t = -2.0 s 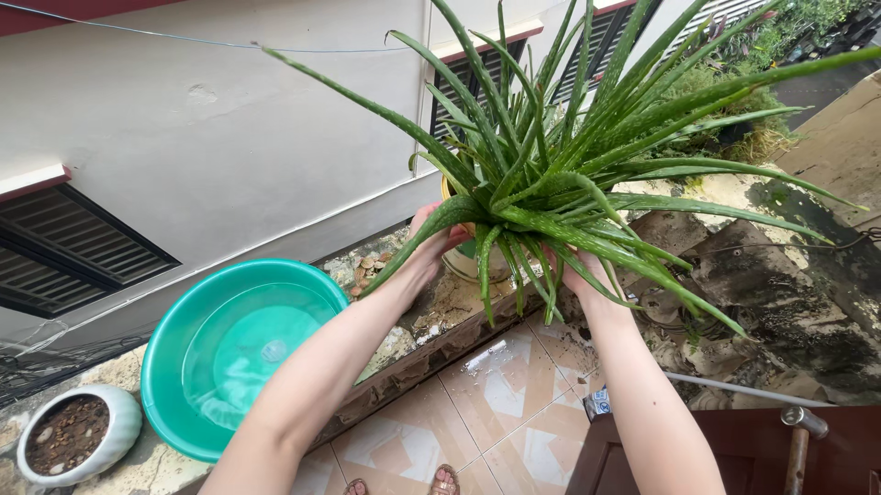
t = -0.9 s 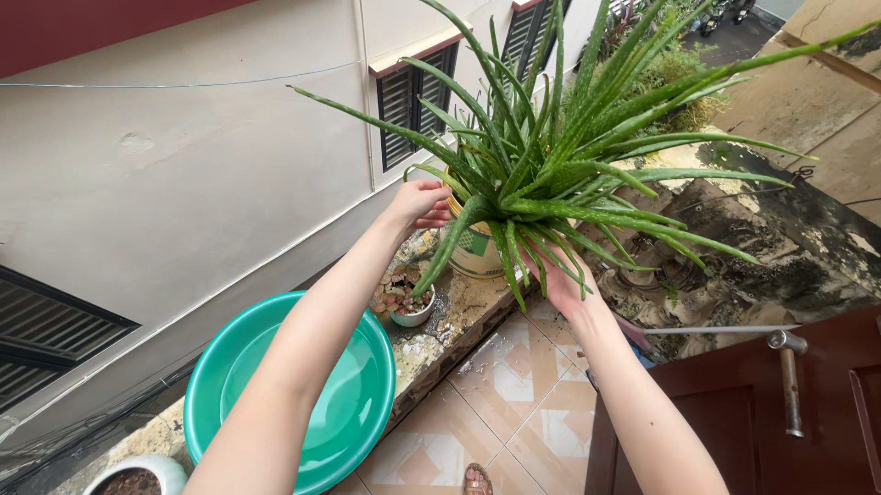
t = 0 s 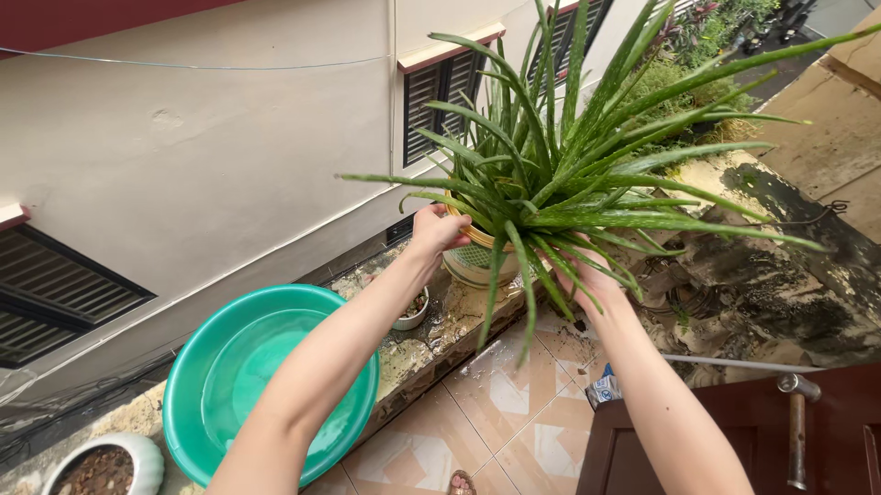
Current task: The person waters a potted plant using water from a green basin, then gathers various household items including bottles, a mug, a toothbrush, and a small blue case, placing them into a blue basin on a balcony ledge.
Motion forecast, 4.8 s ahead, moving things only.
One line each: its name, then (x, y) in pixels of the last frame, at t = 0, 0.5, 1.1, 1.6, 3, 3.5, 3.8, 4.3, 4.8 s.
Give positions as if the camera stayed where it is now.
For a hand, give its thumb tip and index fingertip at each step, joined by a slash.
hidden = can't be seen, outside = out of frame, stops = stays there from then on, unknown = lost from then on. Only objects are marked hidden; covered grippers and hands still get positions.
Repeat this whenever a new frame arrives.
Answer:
aloe plant in yellow pot: (501, 220) (510, 220) (493, 217) (493, 217) (495, 222) (513, 223) (513, 221) (527, 222) (527, 222)
left hand: (466, 218)/(454, 209) (502, 239)/(469, 230) (465, 243)/(461, 235) (414, 206)/(416, 199) (455, 216)/(456, 224) (486, 233)/(487, 232) (485, 236)/(478, 235) (465, 249)/(459, 238) (306, 345)/(301, 337)
right hand: (564, 229)/(553, 221) (603, 212)/(590, 211) (616, 217)/(602, 212) (604, 308)/(619, 297) (542, 236)/(543, 235) (569, 216)/(566, 219) (570, 220)/(564, 219) (577, 245)/(579, 230) (397, 384)/(411, 364)

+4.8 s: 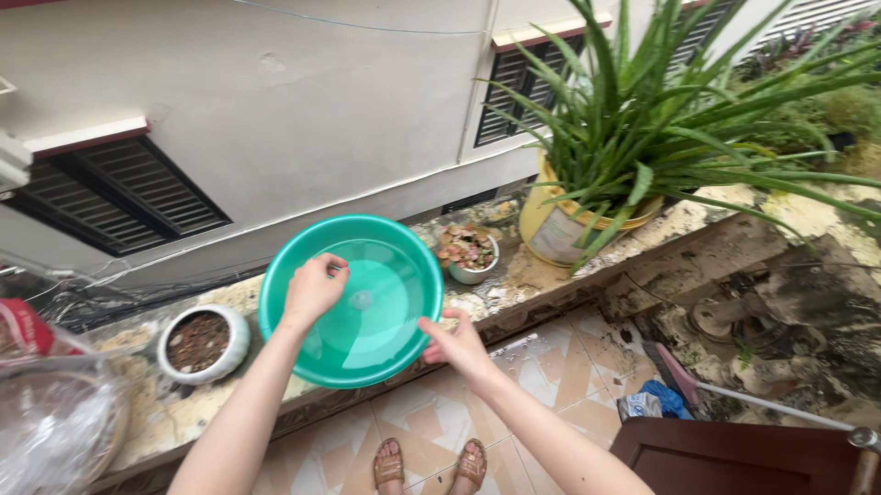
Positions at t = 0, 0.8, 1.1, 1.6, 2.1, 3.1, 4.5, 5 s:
green plastic basin: (352, 301) (362, 319) (388, 338) (490, 381) (587, 362) (600, 330) (592, 330) (601, 331)
left hand: (347, 270)/(344, 264) (350, 305)/(349, 299) (379, 323)/(370, 319) (454, 326)/(459, 327) (573, 245)/(581, 237) (584, 218)/(585, 213) (533, 307)/(552, 300) (585, 262)/(579, 253)
right hand: (423, 324)/(439, 312) (421, 364)/(420, 354) (453, 391)/(451, 383) (551, 439)/(546, 437) (633, 424)/(626, 412) (641, 387)/(633, 377) stops

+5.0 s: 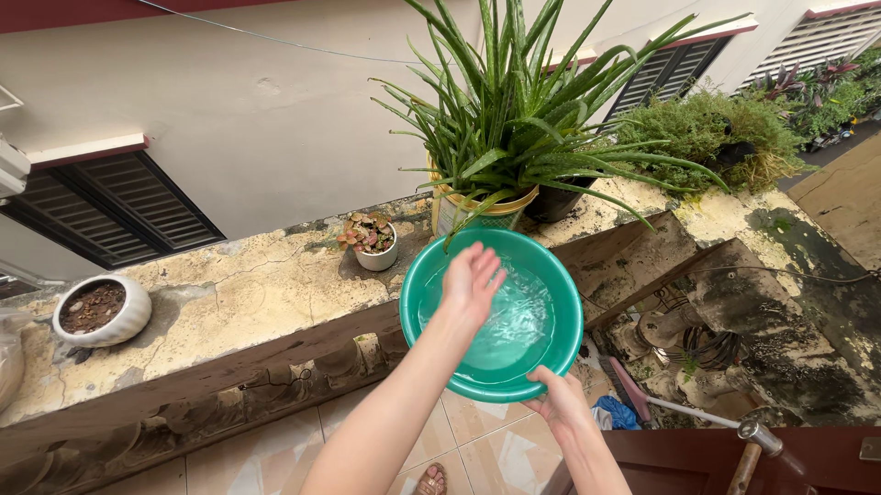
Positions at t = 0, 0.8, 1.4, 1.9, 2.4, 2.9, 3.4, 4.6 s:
green plastic basin: (491, 315) (490, 321) (481, 322) (487, 323) (481, 320) (482, 319) (479, 316) (456, 329)
left hand: (475, 247)/(479, 243) (463, 181)/(465, 182) (447, 318)/(448, 319) (458, 192)/(462, 190) (443, 313)/(445, 312) (496, 179)/(500, 182) (459, 313)/(455, 313) (426, 307)/(426, 308)
right hand: (532, 373)/(530, 365) (528, 377)/(527, 368) (523, 380)/(522, 371) (525, 379)/(523, 370) (522, 378)/(520, 368) (522, 376)/(521, 366) (518, 375)/(516, 364) (497, 393)/(496, 379)

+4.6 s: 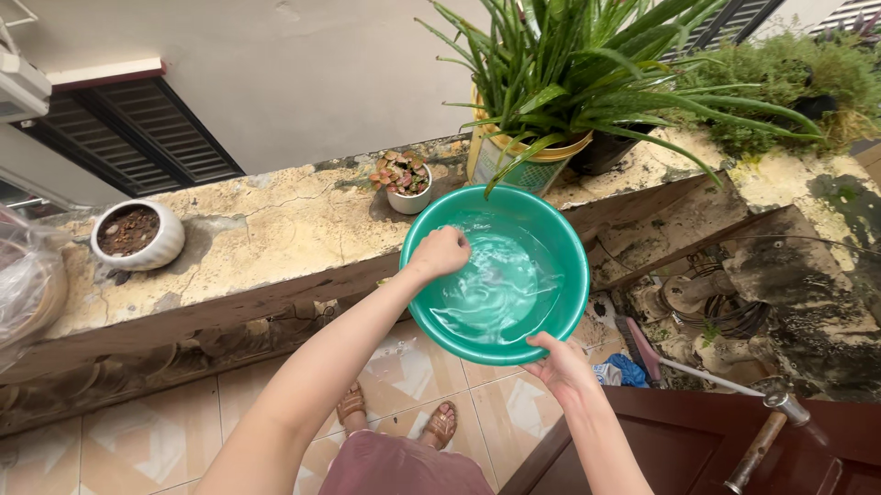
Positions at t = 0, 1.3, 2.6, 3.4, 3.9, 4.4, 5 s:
green plastic basin: (494, 274) (477, 278) (473, 285) (416, 273) (344, 236) (329, 222) (291, 196)
left hand: (464, 250)/(464, 251) (440, 125)/(440, 141) (433, 132)/(435, 150) (389, 209)/(391, 212) (296, 236)/(301, 233) (274, 240)/(284, 224) (267, 227)/(267, 222)
right hand: (531, 339)/(531, 326) (514, 341)/(515, 328) (510, 349)/(511, 336) (467, 329)/(468, 313) (402, 285)/(401, 273) (379, 269)/(383, 258) (377, 217)/(393, 217)

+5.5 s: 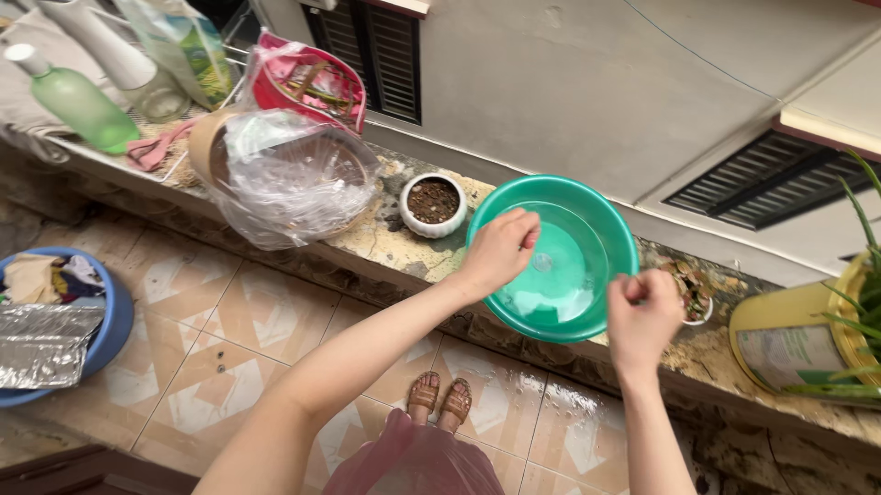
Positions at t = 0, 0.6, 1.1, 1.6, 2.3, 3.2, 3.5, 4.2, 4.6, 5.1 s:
green bottle with white cap: (80, 106) (80, 106) (80, 106) (80, 106) (80, 106) (98, 86) (53, 51) (53, 32) outside outside
left hand: (526, 246)/(526, 242) (520, 261)/(531, 249) (488, 259)/(505, 231) (185, 161)/(192, 150) (88, 110)/(55, 76) (76, 98)/(92, 63) (57, 85)/(75, 56) (28, 71)/(74, 35) (11, 54)/outside outside
right hand: (613, 280)/(627, 294) (569, 271)/(582, 258) (518, 264)/(526, 224) (226, 178)/(220, 151) (125, 137)/(147, 113) (118, 121)/(176, 98) (83, 86)/(145, 80) (93, 75)/(164, 70) (59, 44)/(116, 27) (13, 13)/(61, 0)

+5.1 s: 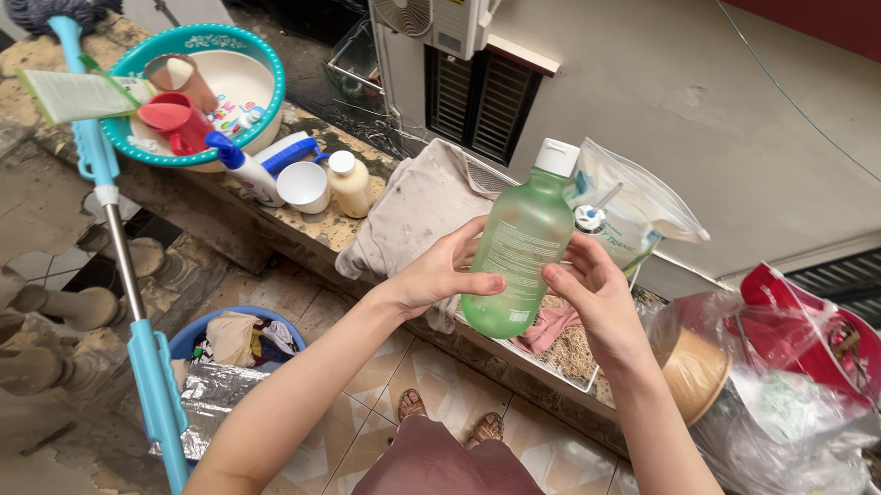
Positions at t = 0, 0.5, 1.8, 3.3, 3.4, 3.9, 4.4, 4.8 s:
green bottle with white cap: (522, 247) (416, 199) (508, 282) (465, 261) stops
crumpled white tissue: (145, 143) (145, 143) (145, 143) (209, 153) (191, 139) (206, 83) (309, 30) (494, 64)
left hand: (499, 288)/(507, 217) (430, 260)/(401, 170) (273, 181)/(296, 163) (201, 154)/(204, 156) (185, 133)/(192, 138) (182, 77)/(196, 66) outside (462, 14)/(504, 22)
right hand: (548, 270)/(554, 232) (419, 228)/(440, 184) (496, 296)/(551, 283) (200, 151)/(205, 146) (191, 136)/(194, 134) (206, 53)/(206, 65) (342, 17)/(328, 1) (516, 55)/(533, 31)

